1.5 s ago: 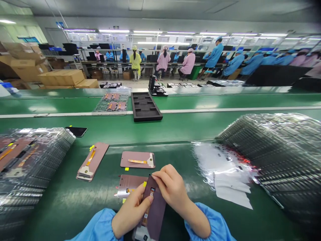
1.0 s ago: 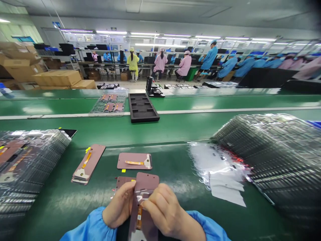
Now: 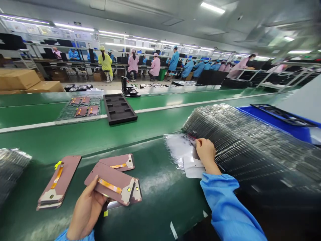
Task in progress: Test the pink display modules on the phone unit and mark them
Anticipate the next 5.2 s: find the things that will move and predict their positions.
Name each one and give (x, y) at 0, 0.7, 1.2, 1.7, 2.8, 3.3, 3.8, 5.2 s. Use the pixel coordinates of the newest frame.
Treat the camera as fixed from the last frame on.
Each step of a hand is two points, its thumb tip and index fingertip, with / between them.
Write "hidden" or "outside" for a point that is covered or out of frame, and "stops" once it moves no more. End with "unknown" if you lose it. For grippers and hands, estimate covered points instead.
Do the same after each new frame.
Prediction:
pink display module with orange flex cable: (111, 183) (107, 172) (111, 172) (116, 169) stops
pink display module with orange flex cable: (128, 195) (128, 195) (128, 195) (124, 197) (127, 186) (129, 209) (133, 212) (108, 182)
clear protective film with red tab: hidden (121, 199) (121, 199) (119, 202) (118, 196) (123, 214) (131, 215) (194, 146)
left hand: (101, 178)/(105, 169) (89, 178)/(91, 171) (79, 182)/(79, 178) (82, 184)/(83, 179) (109, 195)/(117, 181) (122, 197)/(126, 193) (132, 208)/(134, 207) (100, 181)/(98, 170)
right hand: (198, 139)/(198, 141) (120, 182)/(119, 171) (123, 186)/(120, 173) (129, 208)/(125, 188) (127, 188)/(127, 175) (130, 182)/(124, 183) (126, 180)/(125, 181) (202, 130)/(201, 134)

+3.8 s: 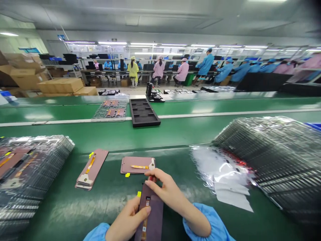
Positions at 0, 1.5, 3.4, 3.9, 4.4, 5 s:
pink display module with orange flex cable: (150, 214) (129, 178) (139, 167) stops
pink display module with orange flex cable: hidden hidden outside outside (150, 199) (148, 212)
clear protective film with red tab: (151, 214) (230, 162) hidden hidden hidden hidden
clear protective film with red tab: hidden hidden outside outside (147, 204) (149, 214)
left hand: (153, 208)/(153, 209) (123, 174)/(122, 165) outside outside (143, 199)/(146, 190) (149, 195)/(153, 188)
right hand: (148, 179)/(146, 180) (244, 145)/(243, 149) unknown

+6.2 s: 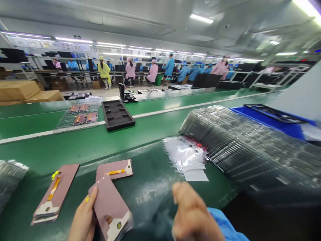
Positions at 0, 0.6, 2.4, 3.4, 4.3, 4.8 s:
pink display module with orange flex cable: (110, 209) (106, 186) (115, 174) stops
pink display module with orange flex cable: hidden hidden hidden (121, 213) (128, 223) (128, 225)
clear protective film with red tab: (153, 221) (185, 149) hidden hidden hidden hidden
clear protective film with red tab: hidden hidden hidden (121, 213) (129, 223) (126, 227)
left hand: (100, 187)/(103, 188) (97, 189)/(97, 184) unknown
right hand: (179, 200)/(172, 206) (192, 138)/(194, 138) (121, 186)/(118, 172) (128, 178)/(123, 176) (125, 185)/(122, 189) (123, 217)/(119, 218)

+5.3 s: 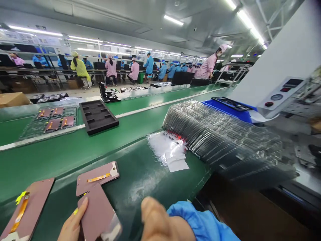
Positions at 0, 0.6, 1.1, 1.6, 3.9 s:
pink display module with orange flex cable: (99, 216) (96, 201) (104, 208) (105, 217) (96, 192)
clear protective film with red tab: (154, 175) (172, 147) hidden hidden hidden
left hand: (93, 201)/(94, 200) (88, 206)/(87, 198) (98, 213)/(96, 199) outside unknown

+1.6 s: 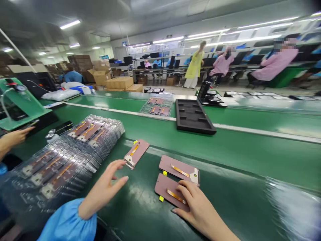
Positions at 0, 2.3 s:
pink display module with orange flex cable: (174, 193) (176, 170)
right hand: (174, 208)/(176, 192) (180, 178)/(179, 168)

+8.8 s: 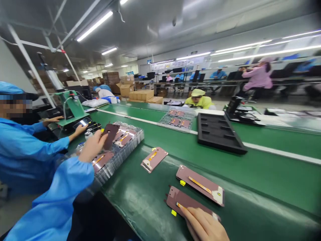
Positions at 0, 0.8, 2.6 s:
pink display module with orange flex cable: (109, 136) (207, 217) (189, 196)
clear protective film with red tab: (109, 136) (209, 216) hidden
left hand: (108, 136)/(107, 139) (212, 200)/(215, 195) (190, 179)/(190, 179)
right hand: (193, 222)/(180, 211) (227, 196)/(219, 189) unknown

